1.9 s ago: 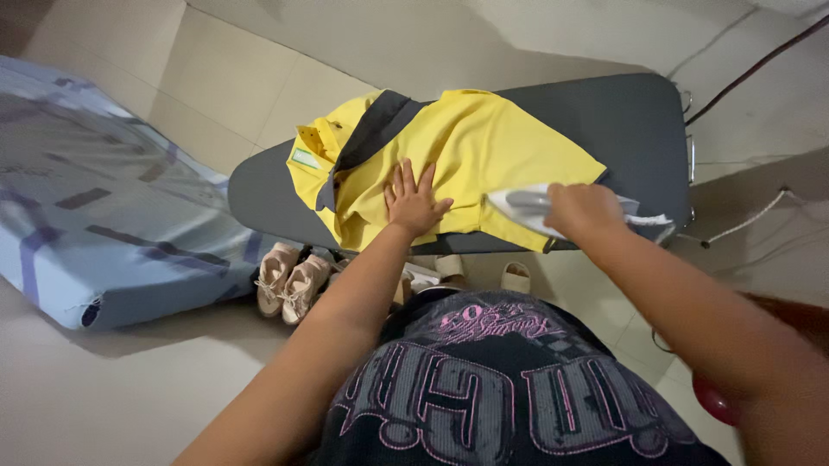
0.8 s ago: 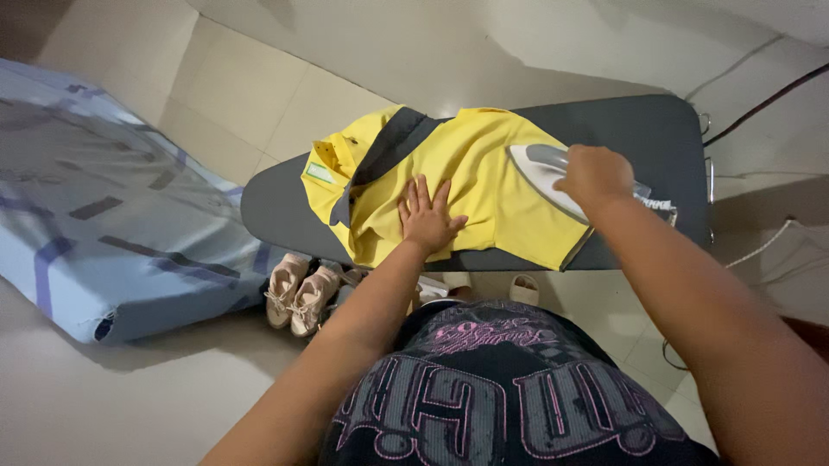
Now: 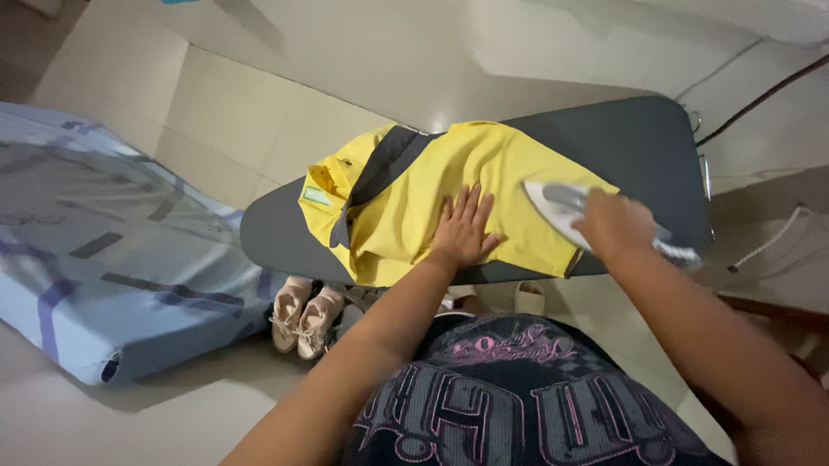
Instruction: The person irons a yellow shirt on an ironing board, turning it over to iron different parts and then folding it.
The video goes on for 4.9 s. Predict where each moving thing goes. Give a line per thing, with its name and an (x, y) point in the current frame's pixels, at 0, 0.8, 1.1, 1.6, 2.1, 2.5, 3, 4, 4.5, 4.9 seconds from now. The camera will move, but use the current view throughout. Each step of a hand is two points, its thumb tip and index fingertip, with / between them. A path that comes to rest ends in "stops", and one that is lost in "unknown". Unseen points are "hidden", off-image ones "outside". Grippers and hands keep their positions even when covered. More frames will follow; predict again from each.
yellow shirt with gray collar: (447, 192) (447, 192) (447, 192) (447, 192) (447, 192) (447, 192) (447, 192) (467, 216) (410, 200) (319, 108)
white and gray clothes iron: (587, 217) (569, 170) (620, 215) (587, 244) (561, 216) (585, 261) (671, 141) (703, 166) stops
left hand: (501, 236)/(487, 194) (497, 237)/(482, 194) (495, 237)/(479, 194) (495, 236)/(478, 193) (490, 236)/(473, 194) (489, 230)/(472, 190) (477, 230)/(453, 198) (377, 244)/(340, 223) (296, 164)/(320, 159) (226, 79)/(260, 71)
right hand: (573, 228)/(594, 212) (553, 176)/(573, 156) (605, 220)/(633, 201) (576, 253)/(595, 235) (551, 224)/(567, 204) (581, 280)/(590, 260) (669, 182)/(693, 169) (510, 281)/(515, 247) (438, 145)/(434, 136) (292, 137)/(299, 93)

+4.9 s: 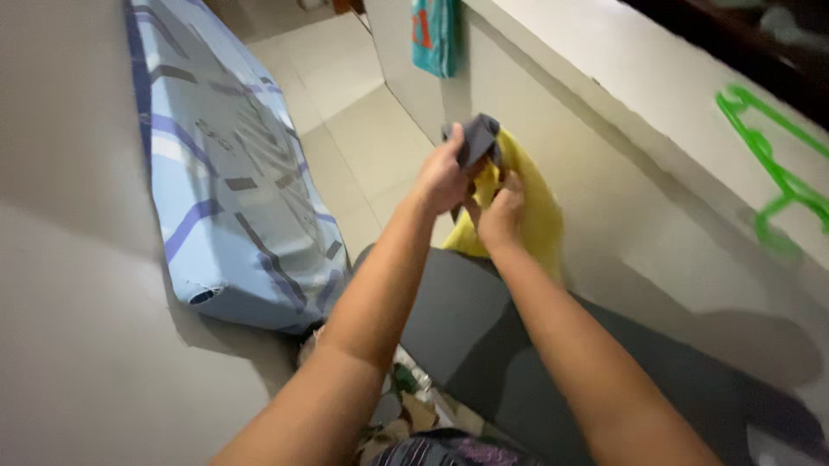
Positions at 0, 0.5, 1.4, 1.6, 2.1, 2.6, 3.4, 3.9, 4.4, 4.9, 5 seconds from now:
yellow shirt with gray collar: (516, 201) (421, 190) (429, 265) (438, 282) (442, 285) (439, 285) (475, 302) stops
white and gray clothes iron: (784, 450) (784, 450) (784, 450) (784, 450) (784, 450) (784, 450) (784, 450) (784, 397) (566, 297) (521, 308) (560, 309)
left hand: (455, 129)/(483, 139) (340, 160)/(369, 154) (466, 356)/(460, 372) (488, 389)/(480, 400) (482, 376)/(455, 390) (486, 378)/(481, 378) (596, 366)/(581, 359) (699, 382)/(695, 368) (502, 352)/(497, 348) (535, 404)/(536, 382) (529, 405)/(533, 390)
right hand: (466, 196)/(497, 170) (486, 188)/(486, 182) (515, 237)/(512, 232) (516, 243)/(515, 232) (542, 263)/(548, 247) (524, 274)/(531, 254) (610, 348)/(619, 337) (761, 414)/(818, 440) (567, 301)/(581, 280) (516, 322)/(527, 302) (560, 326)/(566, 306)

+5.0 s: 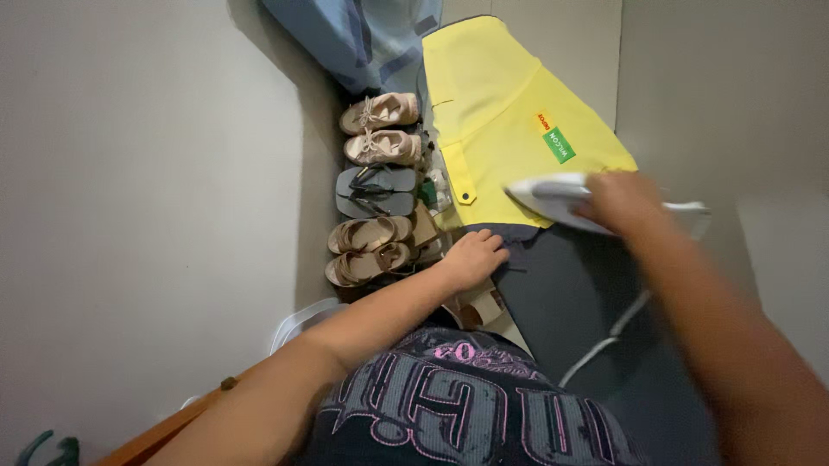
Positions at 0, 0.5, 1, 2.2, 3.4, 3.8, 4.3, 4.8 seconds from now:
white and gray clothes iron: (580, 203) (588, 196) (526, 198) (562, 198) (542, 186) (540, 191) (526, 158) (499, 154)
left hand: (491, 264)/(502, 256) (494, 265)/(496, 258) (488, 303)/(512, 250) (499, 308)/(522, 253) (505, 308)/(520, 256) (504, 305)/(523, 256) (510, 302)/(526, 253) (505, 298)/(527, 254)
right hand: (574, 215)/(592, 202) (583, 210)/(603, 195) (533, 215)/(543, 197) (564, 218)/(572, 197) (534, 192)/(552, 185) (527, 194)/(547, 187) (518, 166)/(536, 154) (488, 163)/(504, 148)

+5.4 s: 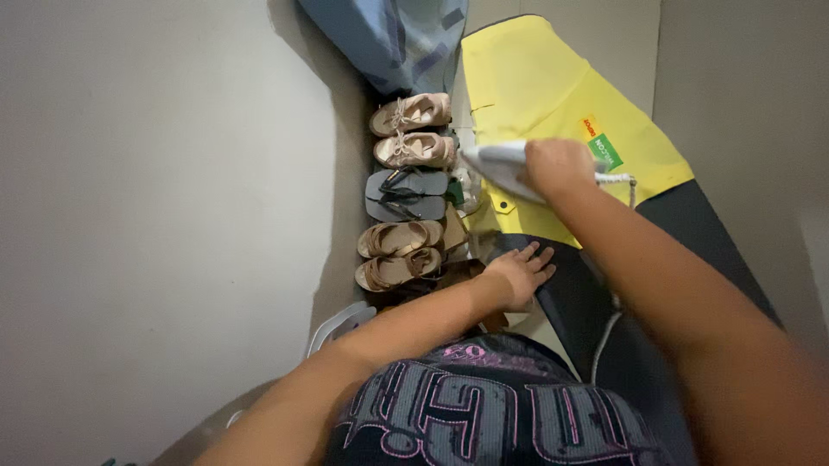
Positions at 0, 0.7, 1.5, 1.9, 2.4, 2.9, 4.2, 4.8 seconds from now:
white and gray clothes iron: (525, 171) (527, 177) (530, 179) (533, 186) (602, 215) (594, 239) (595, 245) (612, 256)
left hand: (525, 308)/(551, 268) (522, 319)/(548, 269) (527, 319)/(547, 271) (530, 317)/(549, 269) (525, 313)/(545, 270) (524, 317)/(546, 273) (523, 323)/(537, 279) (503, 217)/(495, 199)
right hand: (521, 182)/(540, 165) (521, 188)/(540, 170) (526, 188)/(542, 171) (530, 195)/(545, 175) (595, 217)/(622, 213) (585, 249)/(606, 235) (592, 261)/(608, 250) (609, 270)/(625, 256)

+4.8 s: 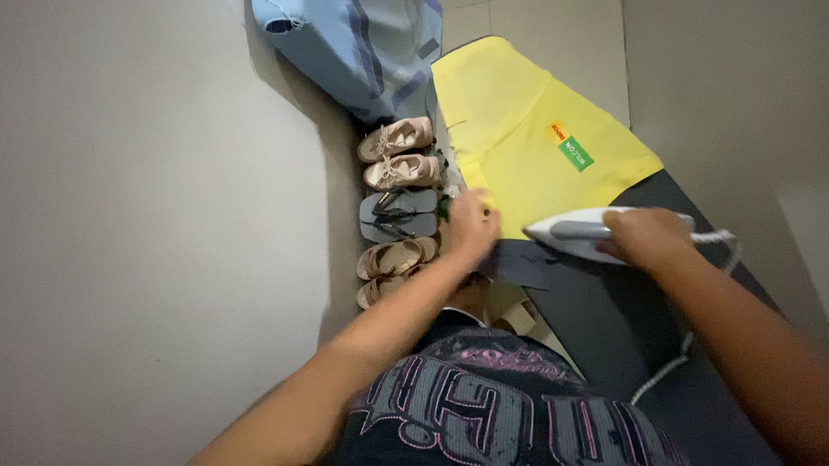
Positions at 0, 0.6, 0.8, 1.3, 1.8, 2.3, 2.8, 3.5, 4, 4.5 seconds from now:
white and gray clothes iron: (601, 236) (584, 252) (545, 209) (521, 185) (499, 173) (497, 176) (509, 186) (545, 177) (565, 168) (572, 154)
left hand: (493, 213)/(483, 197) (467, 171)/(472, 177) (465, 174)/(470, 181) (466, 176)/(472, 181) (466, 179)/(472, 182) (468, 178)/(473, 185) (475, 176)/(481, 184) (477, 174)/(472, 194) stops
right hand: (600, 249)/(613, 234) (577, 261)/(595, 247) (538, 216)/(556, 208) (516, 189)/(530, 181) (485, 164)/(516, 160) (484, 166)/(512, 164) (496, 182)/(524, 176) (537, 190)/(558, 170) (558, 180)/(581, 161) (563, 161)/(597, 141)

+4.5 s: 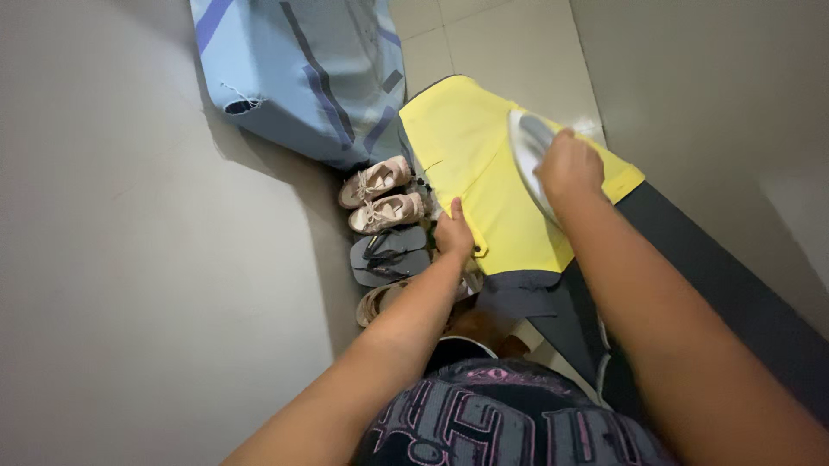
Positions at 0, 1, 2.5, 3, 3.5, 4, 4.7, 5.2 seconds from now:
white and gray clothes iron: (544, 163) (527, 152) (562, 235) (633, 207) (645, 201) (632, 213) (609, 173) (609, 196)
left hand: (455, 199)/(453, 216) (455, 204)/(453, 223) (543, 299)/(506, 256) (549, 309)/(516, 257) stops
right hand: (537, 171)/(566, 147) (526, 124)/(558, 93) (550, 242)/(576, 227) (620, 215)/(649, 208) (631, 198)/(667, 186) (626, 224)/(648, 206) (599, 179)/(621, 162) (599, 204)/(619, 187)

